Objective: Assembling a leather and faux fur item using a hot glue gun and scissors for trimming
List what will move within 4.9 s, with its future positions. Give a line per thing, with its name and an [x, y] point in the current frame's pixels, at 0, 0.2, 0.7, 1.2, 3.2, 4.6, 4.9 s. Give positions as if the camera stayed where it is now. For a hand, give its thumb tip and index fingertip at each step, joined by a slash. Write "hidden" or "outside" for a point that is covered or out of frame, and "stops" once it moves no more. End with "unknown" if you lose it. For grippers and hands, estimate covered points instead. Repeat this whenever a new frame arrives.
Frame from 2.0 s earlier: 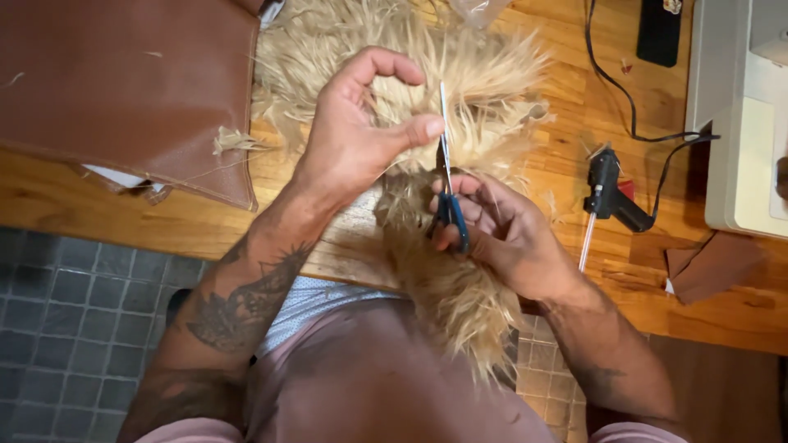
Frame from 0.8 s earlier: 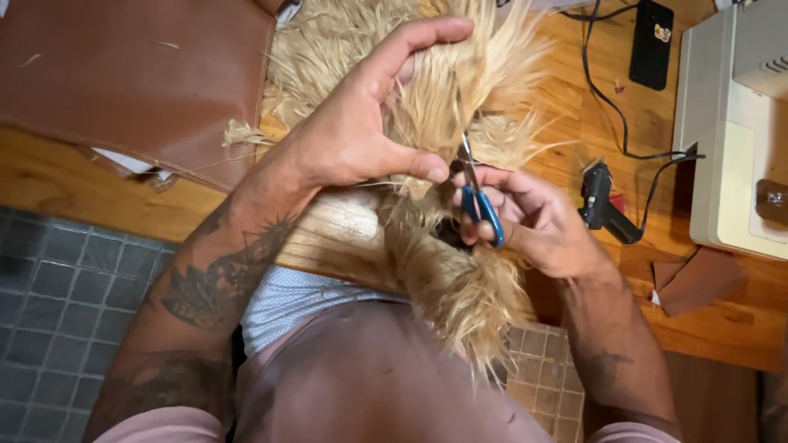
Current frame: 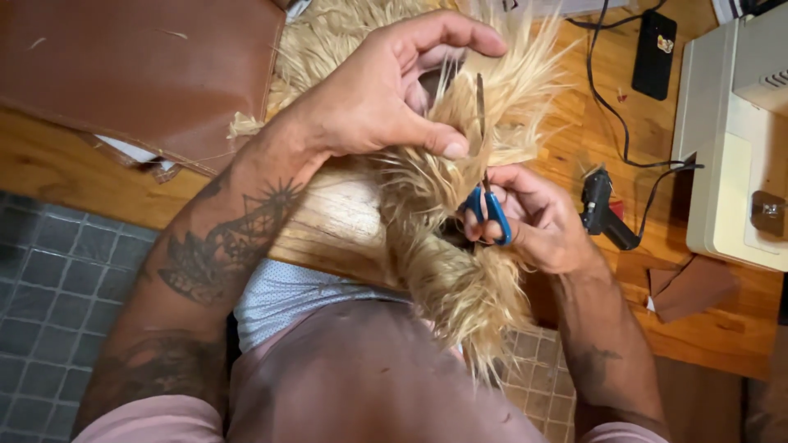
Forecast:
blue-handled scissors: [484, 178] [493, 168] [515, 134] [631, 73] [570, 111] stops
blond faux fur covered item: [443, 234] [447, 234] [462, 219] [494, 207] [489, 231] [494, 239] [478, 231]
left hand: [467, 154]/[496, 52] [472, 160]/[508, 60] [498, 145]/[540, 46] [597, 111]/[675, 19] [557, 174]/[551, 141] [597, 145]/[598, 128] [516, 70]/[516, 64]
right hand: [497, 233]/[486, 180] [501, 222]/[481, 174] [515, 183]/[496, 134] [613, 126]/[599, 72] unknown

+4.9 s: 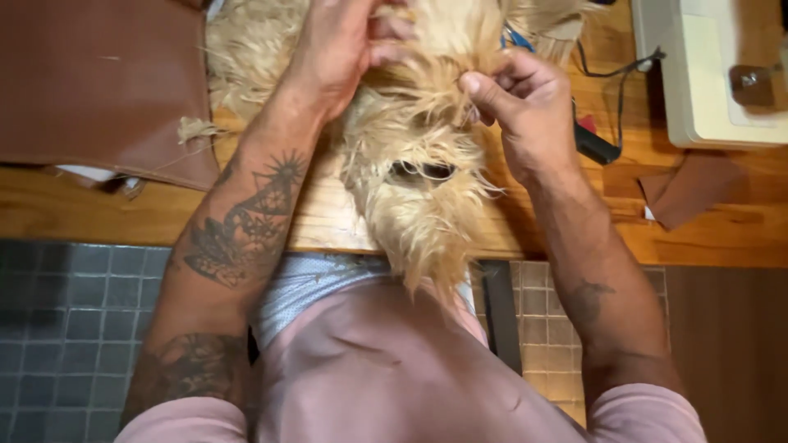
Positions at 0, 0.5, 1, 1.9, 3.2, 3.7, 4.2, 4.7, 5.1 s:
blond faux fur covered item: [419, 162] [395, 166] [392, 168] [397, 180] [401, 183] [401, 187] [399, 229] [389, 253] [392, 218]
left hand: outside [352, 47]/outside [322, 75]/[306, 31] [335, 122]/[312, 96] [351, 96]/[329, 75] [355, 117]/[341, 84] [351, 165]/[334, 114] [367, 214]/[369, 202] [393, 216]/[383, 167]
right hand: [461, 78]/[480, 85] [368, 55]/[378, 52] [332, 56]/[346, 54] [358, 93]/[366, 98] [360, 100]/[369, 95] [358, 103]/[368, 92] [357, 151]/[363, 146] [341, 179]/[346, 184] [400, 185]/[419, 166]

